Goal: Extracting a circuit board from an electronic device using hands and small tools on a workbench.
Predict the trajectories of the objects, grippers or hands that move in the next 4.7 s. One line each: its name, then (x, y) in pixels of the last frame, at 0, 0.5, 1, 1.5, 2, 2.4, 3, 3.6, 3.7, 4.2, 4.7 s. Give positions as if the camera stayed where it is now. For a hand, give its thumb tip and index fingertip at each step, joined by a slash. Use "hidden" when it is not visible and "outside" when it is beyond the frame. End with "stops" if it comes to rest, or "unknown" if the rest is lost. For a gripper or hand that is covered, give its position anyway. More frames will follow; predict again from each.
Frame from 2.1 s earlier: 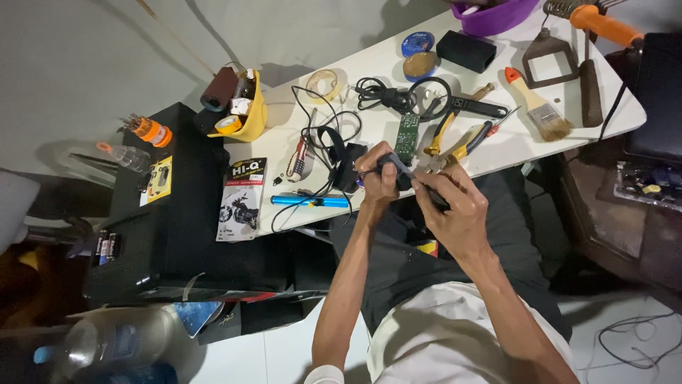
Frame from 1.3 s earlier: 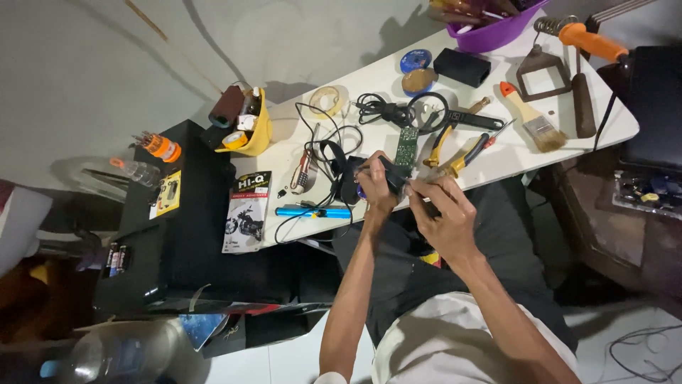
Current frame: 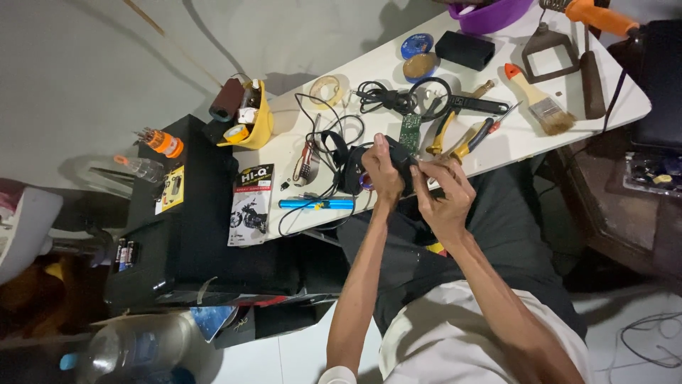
right hand: (414, 162)/(415, 164) (415, 162)/(417, 164) (421, 167)/(421, 169) (421, 171)/(421, 171) (418, 177)/(421, 177) (420, 180)/(422, 179) (420, 181)/(422, 179) (422, 170)/(425, 170) stops

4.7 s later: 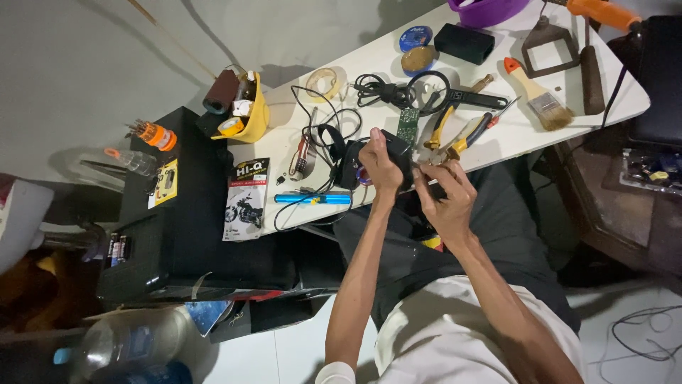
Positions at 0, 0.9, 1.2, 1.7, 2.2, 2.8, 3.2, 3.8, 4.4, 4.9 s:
black-handled cutter knife: (429, 181) (429, 189) (430, 191) (430, 193) (429, 194) (429, 192) (429, 190) (429, 190) (429, 191) (429, 197)
right hand: (417, 168)/(420, 169) (417, 178)/(417, 177) (417, 179)/(418, 178) (416, 180)/(419, 180) (416, 183)/(419, 181) (414, 182)/(418, 181) (416, 179)/(418, 180) (416, 180)/(418, 179) (414, 181)/(418, 179) (415, 187)/(419, 186)

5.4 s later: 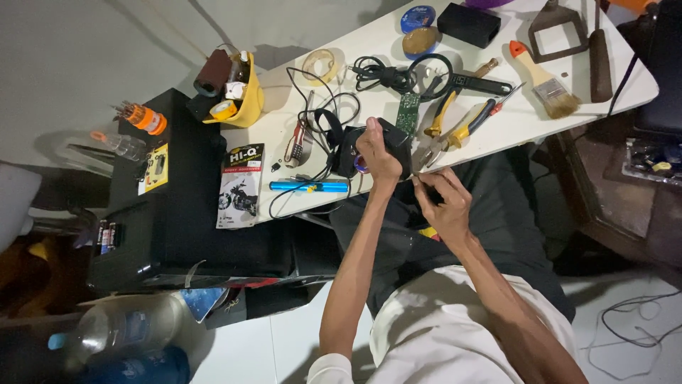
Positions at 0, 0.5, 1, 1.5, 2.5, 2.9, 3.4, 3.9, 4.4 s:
black-handled cutter knife: (429, 190) (429, 194) (429, 194) (429, 196) (431, 174) stops
right hand: (413, 180)/(416, 178) (415, 184)/(416, 184) (414, 184)/(416, 184) (415, 186)/(417, 187) (416, 153)/(419, 153) (415, 153)/(416, 155) (413, 152)/(415, 152) (408, 155)/(410, 155) (413, 151)/(416, 161)

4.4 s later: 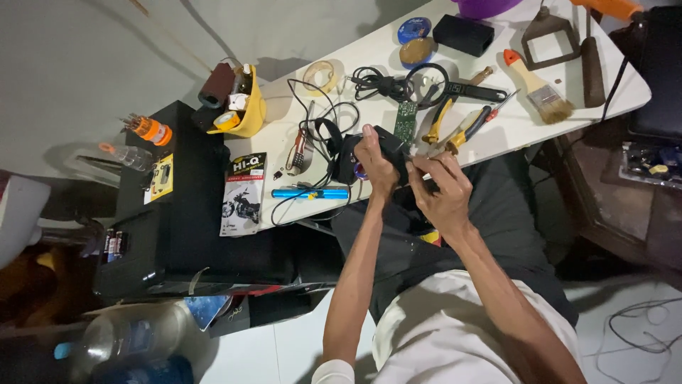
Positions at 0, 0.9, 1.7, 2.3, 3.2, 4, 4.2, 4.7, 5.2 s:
right hand: (411, 156)/(414, 166) (405, 159)/(405, 163) (402, 155)/(406, 164) (403, 159)/(405, 162) (403, 163)/(404, 166) (408, 171)/(410, 171) (411, 173)/(412, 173) (411, 176)/(413, 176) (413, 179)/(412, 181)

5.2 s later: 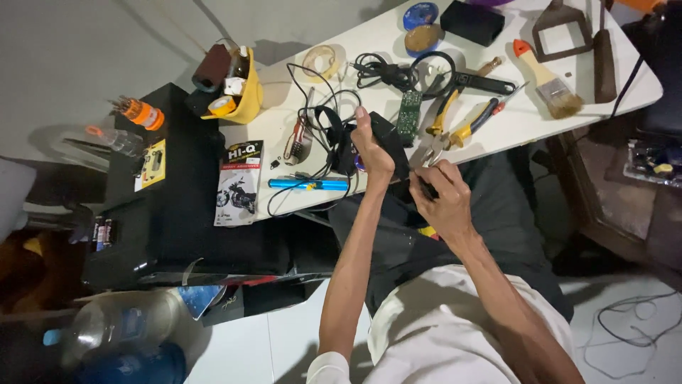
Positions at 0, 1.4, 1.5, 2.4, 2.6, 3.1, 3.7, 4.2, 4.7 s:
left hand: (358, 118)/(379, 148) (356, 107)/(374, 132) (357, 106)/(374, 130) (351, 106)/(364, 117) (351, 106)/(364, 115) (352, 103)/(363, 109) (351, 99)/(358, 102) (348, 102)/(374, 109) (351, 103)/(375, 122)
right hand: (415, 174)/(415, 175) (408, 163)/(409, 162) (408, 162)/(409, 164) (409, 169)/(409, 169) (411, 174)/(412, 173) (412, 177)/(411, 177) (412, 179)/(411, 179) stops

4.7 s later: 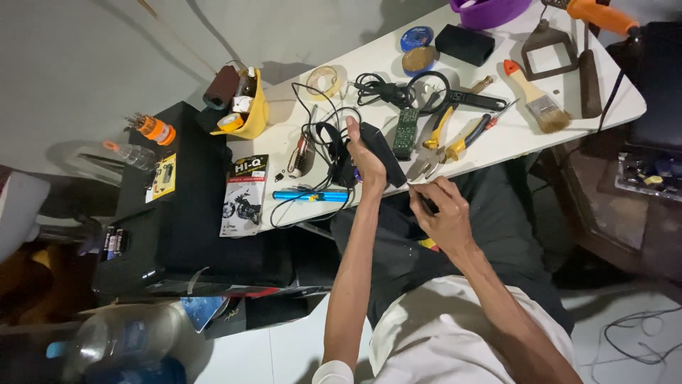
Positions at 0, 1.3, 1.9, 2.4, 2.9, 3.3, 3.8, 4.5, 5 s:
black-handled cutter knife: (424, 201) (400, 159) (399, 160) (400, 158) (407, 173) (414, 181) (416, 186) (419, 179) (417, 178)
left hand: (352, 118)/(375, 136) (352, 121)/(377, 149) (350, 119)/(377, 147) (352, 121)/(380, 147) (339, 111)/(363, 140) (342, 108)/(368, 135) (344, 116)/(372, 138) (360, 124)/(386, 152) (364, 122)/(382, 156)
right hand: (414, 191)/(414, 191) (385, 142)/(386, 144) (384, 146)/(386, 146) (382, 142)/(384, 141) (389, 153)/(390, 156) (397, 162)/(397, 163) (406, 174)/(402, 163) (405, 162)/(401, 155) (403, 161)/(400, 153)

